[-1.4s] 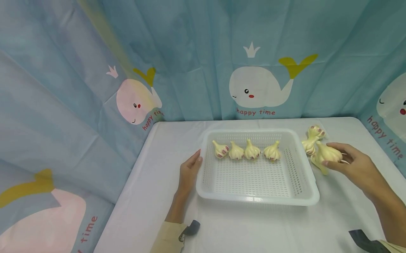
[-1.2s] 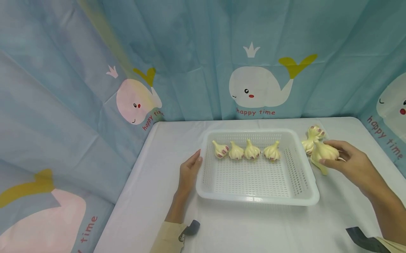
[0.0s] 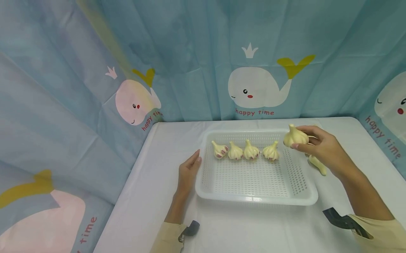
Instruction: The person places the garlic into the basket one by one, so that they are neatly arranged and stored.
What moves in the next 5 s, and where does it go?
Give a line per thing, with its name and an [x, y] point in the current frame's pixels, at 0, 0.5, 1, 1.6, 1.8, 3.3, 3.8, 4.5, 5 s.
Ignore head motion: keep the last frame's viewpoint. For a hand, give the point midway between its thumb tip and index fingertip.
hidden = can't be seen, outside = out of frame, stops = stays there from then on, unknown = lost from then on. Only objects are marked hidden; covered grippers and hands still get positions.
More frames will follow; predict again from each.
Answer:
garlic bulb: [296, 138] [282, 135] [272, 134] [262, 136] [258, 137] [233, 150] [227, 154] [223, 159] [222, 162]
right hand: [292, 136] [279, 133] [269, 132] [258, 135] [255, 137] [232, 150] [226, 155] [222, 159] [221, 162]

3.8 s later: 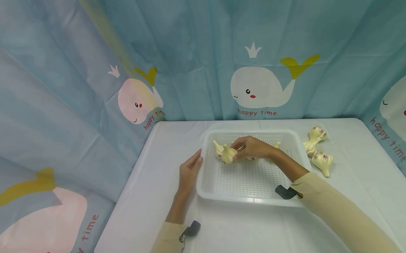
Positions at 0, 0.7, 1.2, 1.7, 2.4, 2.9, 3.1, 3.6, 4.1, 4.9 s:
garlic bulb: [229, 155] [225, 159] [223, 163] [222, 165] stops
right hand: [228, 155] [224, 160] [222, 162] [222, 166] [221, 167] [221, 166] [222, 165] [224, 157] [234, 149] [258, 146]

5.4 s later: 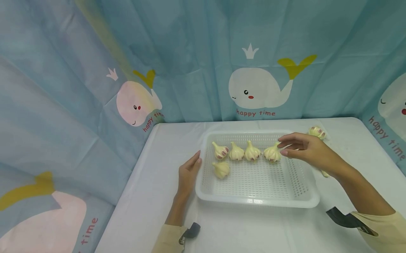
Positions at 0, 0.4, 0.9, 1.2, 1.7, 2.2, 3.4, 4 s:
garlic bulb: [324, 172] [324, 172] [324, 172] [324, 172] [324, 172] [321, 161] [323, 162] [323, 157]
right hand: [278, 148] [293, 150] [310, 152] [316, 153] [321, 151] [321, 154] [324, 158] [323, 155]

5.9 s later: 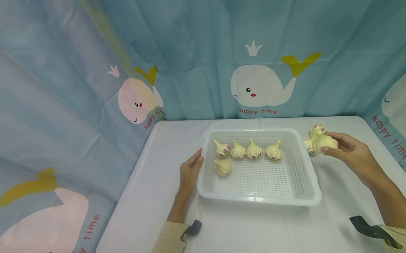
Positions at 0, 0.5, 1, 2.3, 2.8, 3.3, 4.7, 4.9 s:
garlic bulb: [326, 143] [320, 141] [313, 137] [294, 128] [284, 126] [274, 129] [256, 144] [254, 146]
right hand: [323, 140] [317, 137] [309, 134] [291, 126] [281, 124] [270, 128] [250, 144] [248, 146]

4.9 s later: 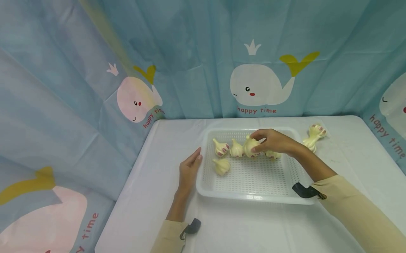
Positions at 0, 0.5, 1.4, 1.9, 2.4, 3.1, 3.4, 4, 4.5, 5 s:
garlic bulb: [252, 145] [247, 150] [241, 157] [239, 160] [239, 163] stops
right hand: [247, 145] [243, 148] [236, 158] [235, 160] [236, 163] [236, 165] [237, 165] [239, 157] [245, 150] [261, 144]

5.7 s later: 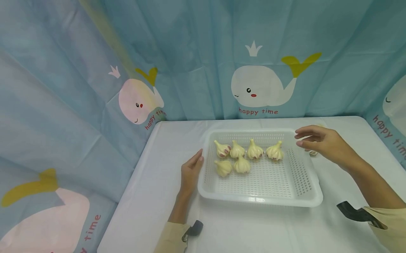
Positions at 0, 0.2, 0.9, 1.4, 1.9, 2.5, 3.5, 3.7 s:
right hand: [296, 139] [304, 138] [312, 140] [316, 141] [318, 137] [314, 142] [317, 145] [319, 144]

